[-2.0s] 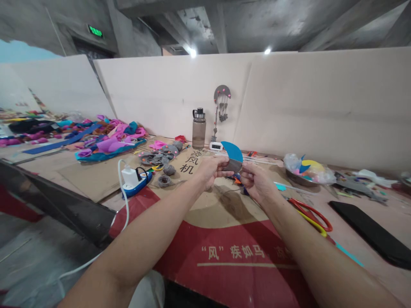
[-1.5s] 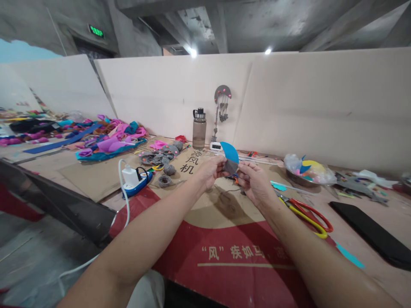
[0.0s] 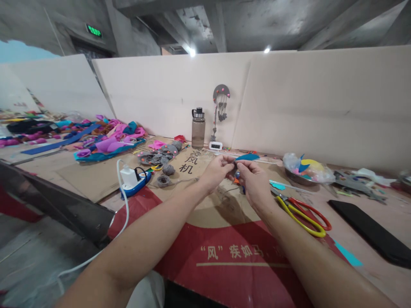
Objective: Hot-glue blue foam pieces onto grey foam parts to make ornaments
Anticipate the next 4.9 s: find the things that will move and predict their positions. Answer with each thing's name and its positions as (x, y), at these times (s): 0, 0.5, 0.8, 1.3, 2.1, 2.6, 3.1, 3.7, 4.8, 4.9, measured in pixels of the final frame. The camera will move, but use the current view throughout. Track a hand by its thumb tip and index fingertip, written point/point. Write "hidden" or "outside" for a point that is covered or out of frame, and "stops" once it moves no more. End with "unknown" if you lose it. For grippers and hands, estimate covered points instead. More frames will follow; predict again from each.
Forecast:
blue foam crescent partly wrapped in grey yarn: (241, 160) (240, 161) (240, 160) (238, 159) (199, 139) (202, 139) (216, 147) (222, 159) stops
blue hot glue gun: (238, 179) (238, 179) (238, 179) (238, 179) (238, 179) (238, 179) (241, 173) (247, 165) stops
left hand: (237, 166)/(235, 161) (236, 165)/(234, 162) (237, 163)/(236, 161) (232, 158)/(229, 158) (195, 142)/(194, 142) (197, 144)/(196, 144) (211, 149)/(210, 149) (220, 160)/(219, 161) (224, 162)/(223, 161) (224, 162)/(223, 161)

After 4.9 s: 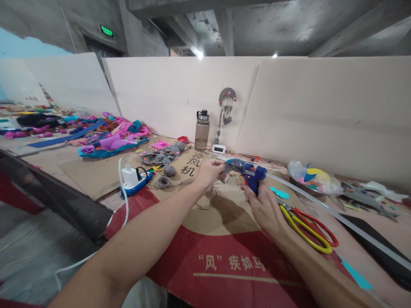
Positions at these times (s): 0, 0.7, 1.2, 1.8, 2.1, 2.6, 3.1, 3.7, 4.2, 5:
blue foam crescent partly wrapped in grey yarn: (227, 165) (228, 164) (229, 162) (227, 160) (227, 159) (225, 154) (230, 156) (232, 155) (231, 155) (235, 159)
blue hot glue gun: (250, 173) (251, 173) (253, 173) (254, 173) (255, 173) (245, 178) (229, 186) stops
left hand: (227, 166)/(226, 166) (227, 165)/(225, 165) (226, 163)/(224, 163) (224, 161)/(222, 161) (222, 159)/(222, 160) (221, 155)/(219, 155) (225, 157)/(224, 156) (227, 155)/(224, 158) (225, 153)/(221, 157) (227, 156)/(226, 159)
right hand: (245, 183)/(246, 178) (246, 183)/(245, 176) (247, 183)/(246, 175) (248, 183)/(247, 179) (247, 183)/(248, 178) (240, 184)/(242, 185) (221, 170)/(231, 164) (233, 164)/(231, 166) (233, 165)/(231, 166) unknown

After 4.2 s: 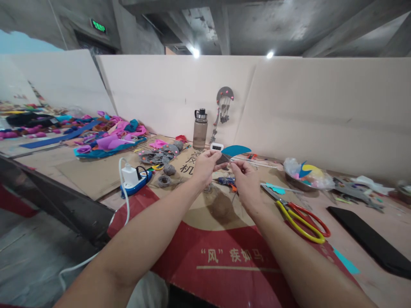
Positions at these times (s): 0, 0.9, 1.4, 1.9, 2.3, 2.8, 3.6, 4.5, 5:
left hand: (224, 151)/(220, 155) (226, 154)/(225, 157) (224, 155)/(225, 156) (223, 154)/(226, 155) (225, 156)/(228, 158) (234, 161)/(236, 162) (226, 165)/(225, 162) (229, 160)/(228, 161) (229, 159)/(227, 161)

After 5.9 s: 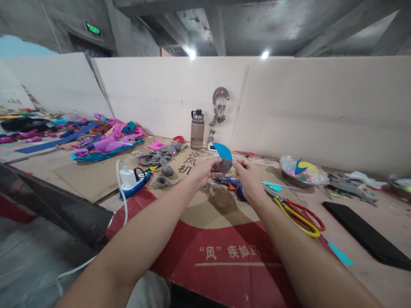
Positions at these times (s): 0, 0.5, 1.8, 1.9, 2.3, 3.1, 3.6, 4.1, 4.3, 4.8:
blue foam crescent partly wrapped in grey yarn: (224, 157) (221, 154) (208, 146) (206, 145) (190, 136) (203, 142) (212, 145) (219, 150) stops
blue hot glue gun: (232, 183) (232, 183) (232, 183) (232, 183) (232, 183) (228, 181) (251, 163) (243, 160) stops
left hand: (222, 159)/(222, 160) (221, 156)/(220, 157) (208, 148)/(207, 150) (205, 147)/(205, 148) (189, 138)/(189, 140) (203, 144)/(203, 146) (211, 148)/(211, 148) (219, 156)/(218, 157) stops
right hand: (232, 160)/(232, 164) (228, 162)/(235, 159) (217, 175)/(221, 179) (215, 178)/(218, 183) (205, 181)/(213, 188) (234, 183)/(239, 181) (245, 175)/(248, 170) (241, 172)/(243, 160) stops

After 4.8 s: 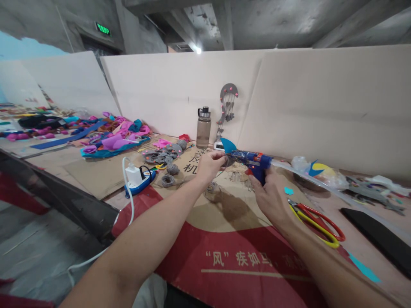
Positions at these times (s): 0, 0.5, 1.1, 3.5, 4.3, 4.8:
blue foam crescent partly wrapped in grey yarn: (229, 150) (229, 149) (227, 148) (219, 143) (241, 154) (241, 155)
blue hot glue gun: (256, 162) (256, 162) (258, 162) hidden (247, 181) (247, 181)
left hand: (229, 157)/(229, 158) (227, 157)/(228, 157) (227, 154)/(226, 155) (221, 148)/(220, 149) (238, 159)/(240, 159) (240, 159)/(239, 161)

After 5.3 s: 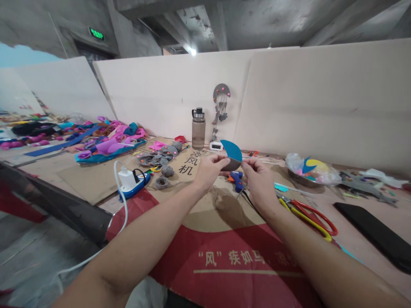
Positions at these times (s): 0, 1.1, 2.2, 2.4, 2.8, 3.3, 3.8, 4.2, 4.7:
left hand: (233, 158)/(232, 160) (227, 159)/(228, 160) (228, 159)/(228, 160) (228, 159)/(228, 160) (230, 160)/(229, 161) (237, 170)/(235, 168) (236, 170)/(233, 165) (238, 166)/(234, 164) (234, 160)/(231, 161)
right hand: (241, 162)/(242, 163) (239, 162)/(242, 165) (240, 161)/(241, 165) (238, 162)/(239, 164) (238, 164)/(243, 168) (243, 164)/(247, 169) (236, 165)/(234, 165) stops

